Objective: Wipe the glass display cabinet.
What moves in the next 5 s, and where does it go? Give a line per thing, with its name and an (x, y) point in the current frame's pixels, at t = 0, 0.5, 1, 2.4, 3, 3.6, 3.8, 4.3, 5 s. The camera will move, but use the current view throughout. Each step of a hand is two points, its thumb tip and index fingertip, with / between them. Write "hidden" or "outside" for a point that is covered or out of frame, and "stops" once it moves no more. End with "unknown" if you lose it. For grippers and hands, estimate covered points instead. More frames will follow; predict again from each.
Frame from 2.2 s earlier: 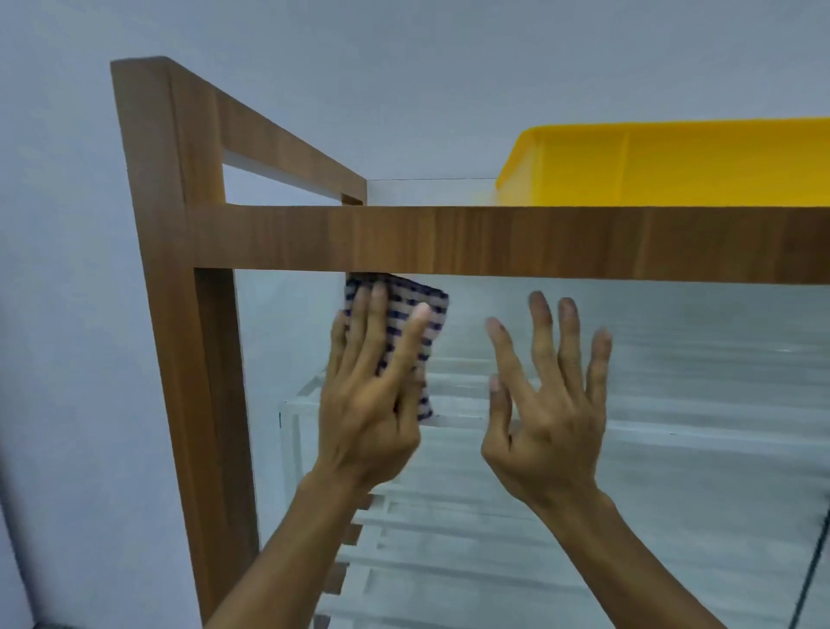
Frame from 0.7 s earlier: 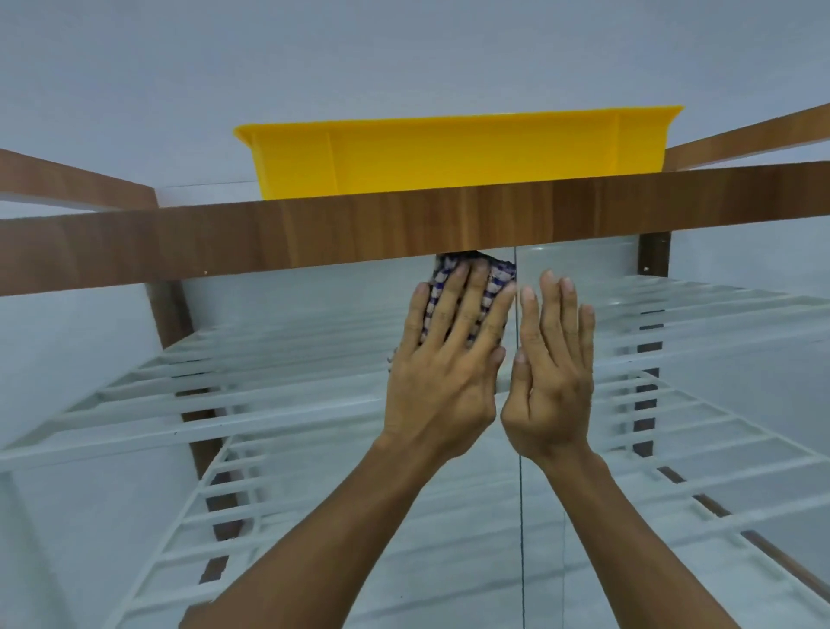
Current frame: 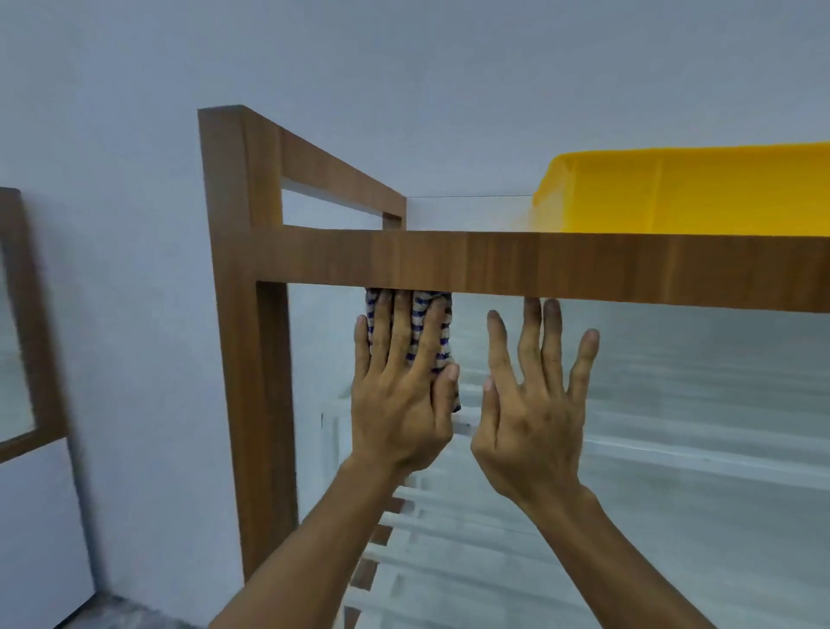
blue and white checked cloth: (410, 346) (345, 394) (505, 390) (749, 465) (429, 407) (325, 422) (328, 424) (433, 438) (750, 505)
left hand: (447, 356)/(426, 296) (388, 408)/(363, 352) (541, 421)/(534, 361) (782, 499)/(802, 433) (462, 425)/(447, 367) (368, 435)/(336, 382) (370, 434)/(335, 383) (477, 453)/(449, 395) (796, 555)/(820, 485)
right hand: (494, 370)/(505, 306) (439, 413)/(446, 355) (561, 424)/(579, 373) outside (490, 425)/(493, 368) (427, 439)/(424, 390) (471, 463)/(476, 415) (571, 487)/(586, 433) outside

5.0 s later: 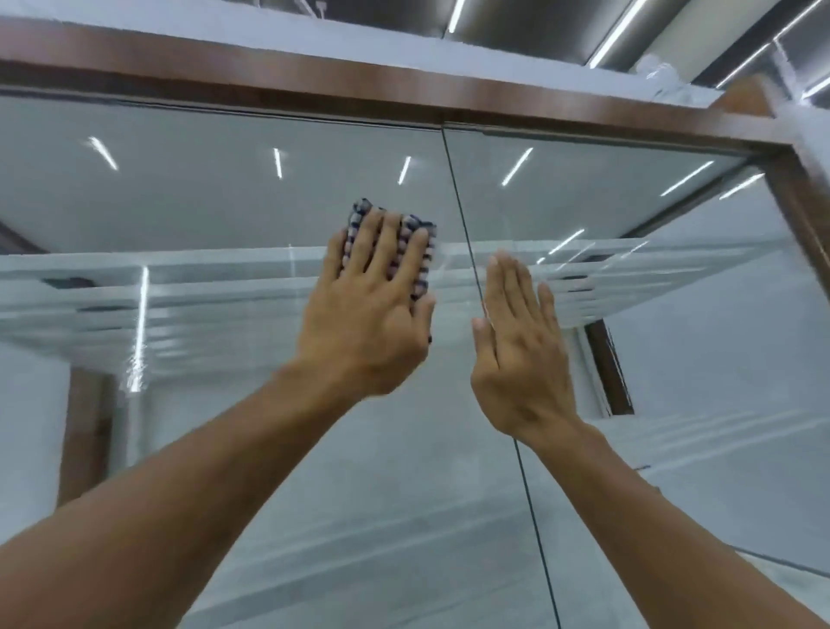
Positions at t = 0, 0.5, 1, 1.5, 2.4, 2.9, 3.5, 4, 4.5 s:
blue and white checked cloth: (383, 263) (380, 307) outside outside (365, 357) (449, 364) (138, 427) outside (146, 504)
left hand: (424, 291)/(410, 223) (423, 333)/(414, 260) (32, 307)/outside outside (411, 381)/(398, 303) (492, 392)/(475, 316) (193, 453)/(179, 351) outside (200, 531)/(191, 417)
right hand: (484, 314)/(495, 254) (444, 335)/(464, 277) (107, 352)/(130, 269) (45, 436)/(73, 333) (424, 375)/(448, 304) (520, 386)/(532, 324) (214, 444)/(253, 348) (85, 470)/(114, 370) (256, 482)/(265, 385)

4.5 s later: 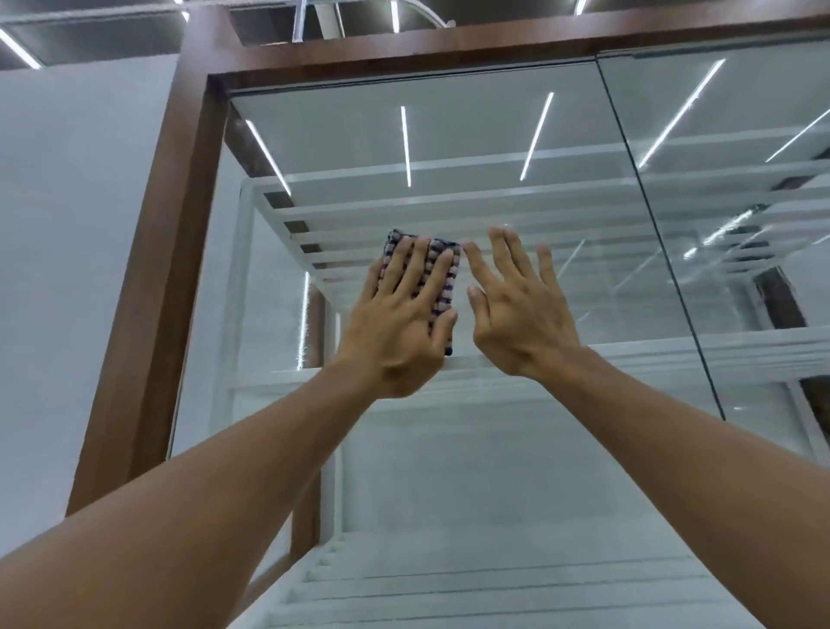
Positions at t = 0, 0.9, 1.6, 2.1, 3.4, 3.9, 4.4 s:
blue and white checked cloth: (416, 289) (627, 304) (334, 316) (273, 360) (631, 353) (397, 345) (220, 427)
left hand: (447, 305)/(438, 242) (679, 329)/(661, 265) (370, 335)/(354, 271) (310, 374)/(287, 309) (680, 381)/(663, 313) (433, 366)/(417, 300) (267, 437)/(233, 375)
right hand: (476, 285)/(475, 235) (689, 296)/(688, 242) (391, 329)/(398, 273) (350, 361)/(349, 307) (697, 365)/(699, 301) (444, 362)/(450, 299) (335, 383)/(341, 322)

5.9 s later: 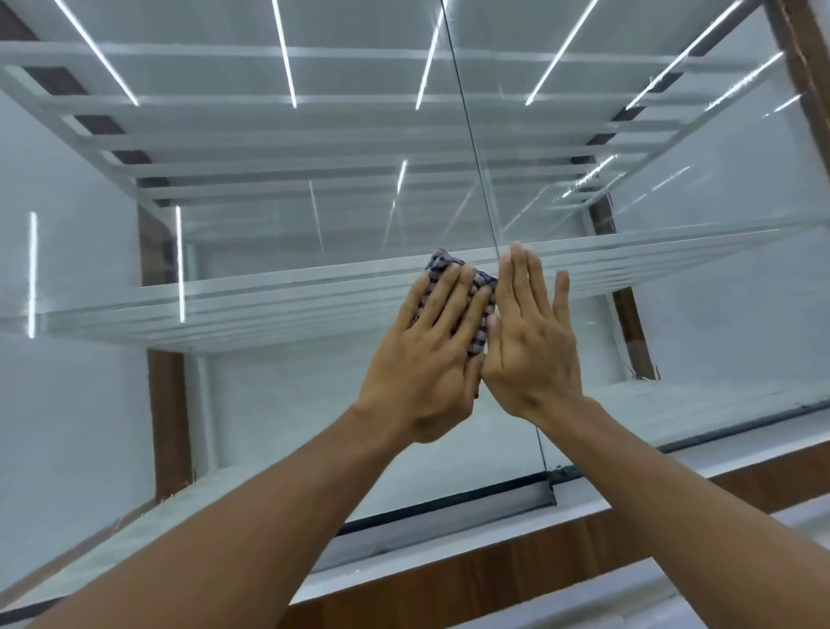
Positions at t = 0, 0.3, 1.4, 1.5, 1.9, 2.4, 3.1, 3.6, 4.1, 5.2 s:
blue and white checked cloth: (447, 315) (327, 315) (240, 337) (278, 328) (410, 305) (471, 353) (159, 366) outside (284, 397) (464, 446)
left hand: (483, 346)/(477, 281) (360, 344)/(352, 276) (279, 357)/(255, 286) (317, 355)/(300, 284) (437, 339)/(440, 270) (505, 398)/(502, 328) (205, 386)/(181, 313) (24, 413)/outside (319, 434)/(313, 358) (465, 485)/(514, 452)
right hand: (499, 311)/(512, 255) (381, 317)/(396, 261) (305, 340)/(309, 275) (349, 333)/(351, 272) (497, 337)/(510, 273) (520, 366)/(531, 310) (244, 376)/(251, 307) (109, 416)/(103, 341) (348, 398)/(356, 332) (522, 494)/(568, 440)

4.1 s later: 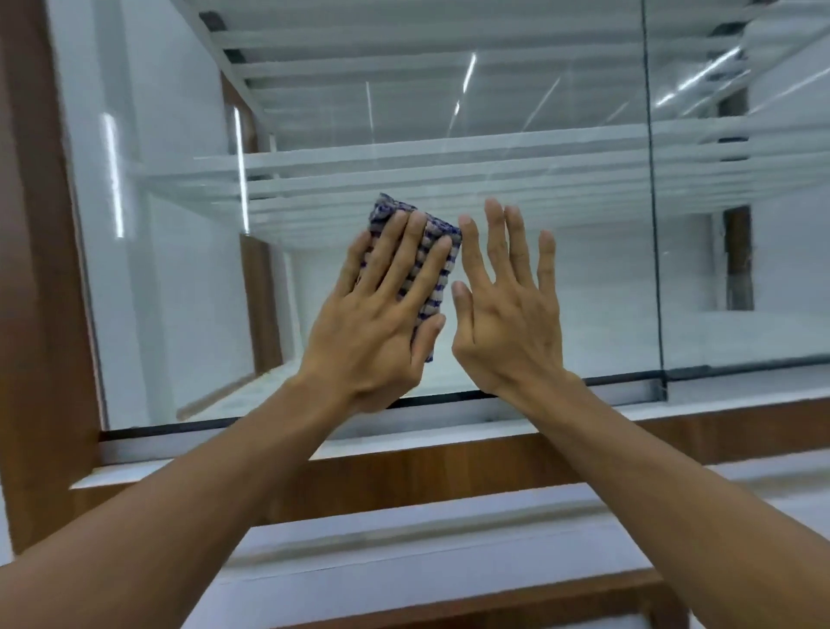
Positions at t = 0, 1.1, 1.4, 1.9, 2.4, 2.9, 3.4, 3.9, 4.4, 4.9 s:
blue and white checked cloth: (403, 272) (579, 335) (540, 355) (350, 363) (175, 350) (129, 120) outside outside outside outside
left hand: (436, 310)/(433, 236) (578, 371)/(631, 346) (542, 391)/(594, 365) (348, 400)/(401, 363) (181, 403)/(222, 337) (206, 155)/(131, 68) outside outside outside outside
right hand: (464, 279)/(476, 212) (635, 385)/(693, 339) (605, 385)/(662, 337) (389, 394)/(429, 323) (256, 411)/(289, 317) (161, 125)/(162, 51) outside outside outside outside

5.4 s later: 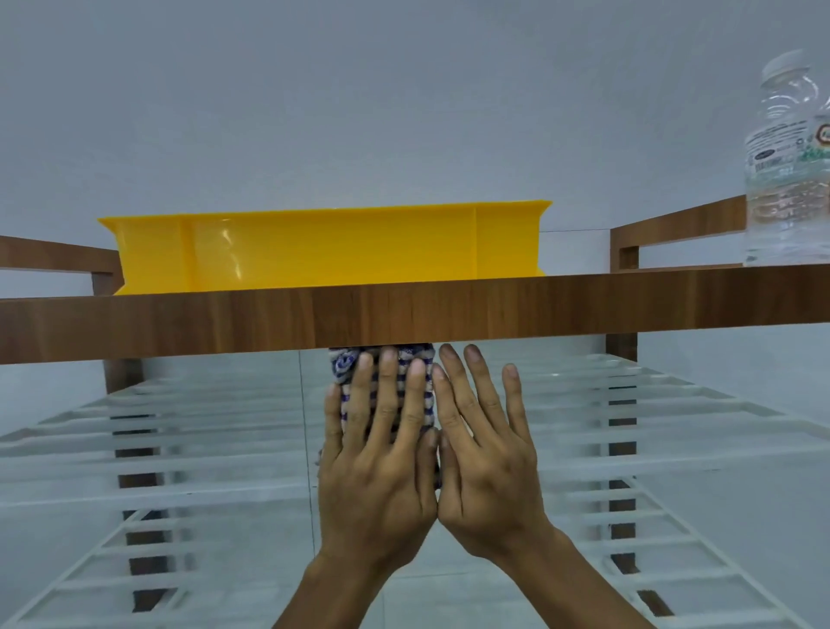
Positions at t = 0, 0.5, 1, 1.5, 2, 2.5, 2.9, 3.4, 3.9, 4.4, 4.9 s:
blue and white checked cloth: (380, 411) (363, 414) (414, 416) (561, 400) (717, 392) outside outside outside (662, 422) (383, 428) (449, 449)
left hand: (420, 423)/(403, 359) (409, 417)/(378, 358) (450, 427)/(429, 364) (601, 401)/(567, 343) (753, 405)/(738, 346) outside outside outside (701, 445)/(682, 382) (426, 431)/(387, 376) (499, 457)/(468, 400)
right hand: (441, 420)/(441, 359) (445, 423)/(441, 364) (496, 425)/(490, 368) (686, 408)/(678, 351) outside outside outside outside (732, 449)/(725, 387) (530, 452)/(540, 384) (546, 457)/(547, 399)

